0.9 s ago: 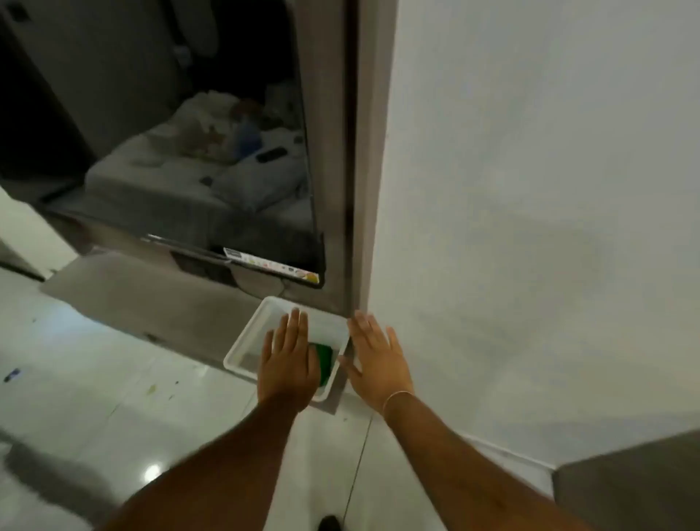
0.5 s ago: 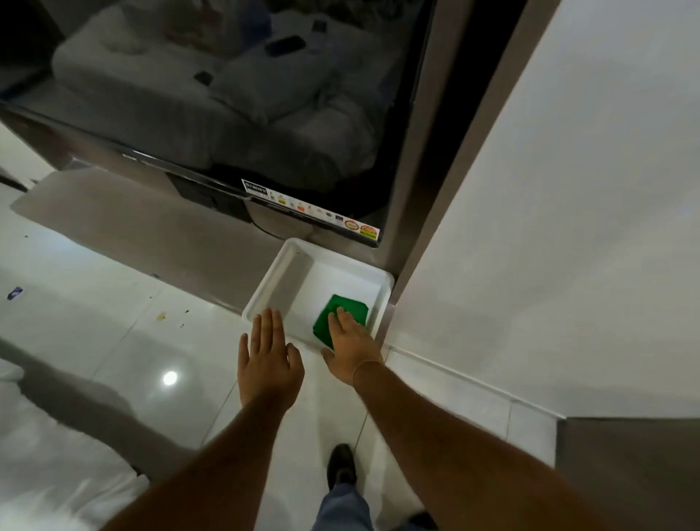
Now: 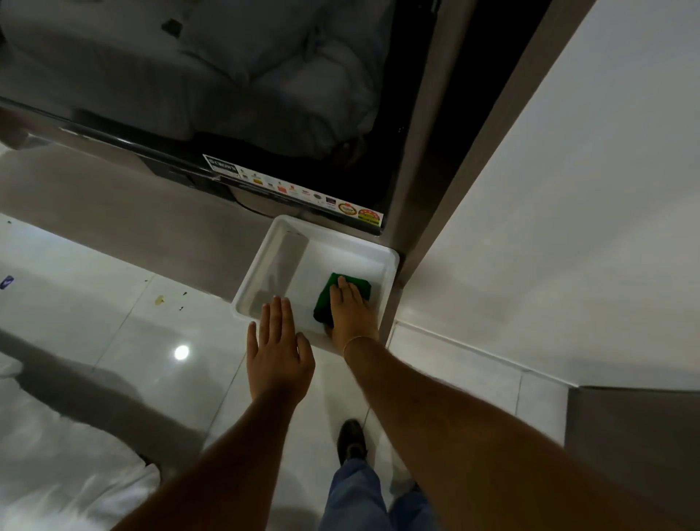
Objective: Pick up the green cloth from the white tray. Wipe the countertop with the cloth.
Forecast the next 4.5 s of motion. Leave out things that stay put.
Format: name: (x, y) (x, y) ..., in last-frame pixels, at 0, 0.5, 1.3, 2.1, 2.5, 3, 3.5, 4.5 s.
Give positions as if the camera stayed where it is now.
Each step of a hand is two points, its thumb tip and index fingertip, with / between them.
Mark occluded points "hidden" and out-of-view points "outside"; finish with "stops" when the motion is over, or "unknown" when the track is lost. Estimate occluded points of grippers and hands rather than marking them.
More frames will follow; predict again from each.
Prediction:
green cloth: (341, 299) (369, 275) outside outside outside outside outside outside
left hand: (298, 332)/(282, 301) (357, 316)/(334, 278) outside outside outside outside outside outside
right hand: (331, 327)/(337, 283) (373, 291)/(386, 266) outside outside outside outside outside outside

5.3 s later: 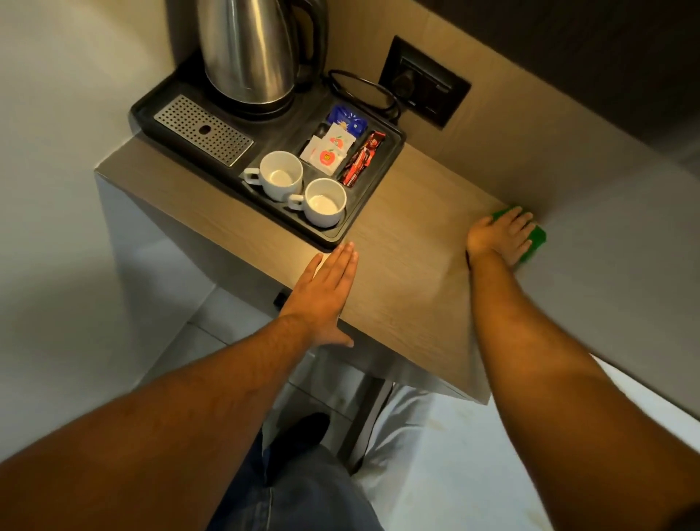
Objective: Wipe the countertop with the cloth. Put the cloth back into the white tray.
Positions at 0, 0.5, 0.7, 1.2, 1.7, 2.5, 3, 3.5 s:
green cloth: (518, 234) (522, 235) (458, 251) (505, 299) (391, 326) (232, 222) outside outside
left hand: (356, 340)/(352, 250) (355, 343)/(353, 251) (357, 344)/(352, 251) (358, 345)/(354, 250) (333, 349)/(349, 263) (187, 286)/(146, 218) outside outside
right hand: (493, 222)/(522, 213) (503, 235)/(529, 218) (436, 257)/(458, 230) (475, 297)/(507, 280) (341, 364)/(380, 300) (245, 263)/(223, 202) outside outside

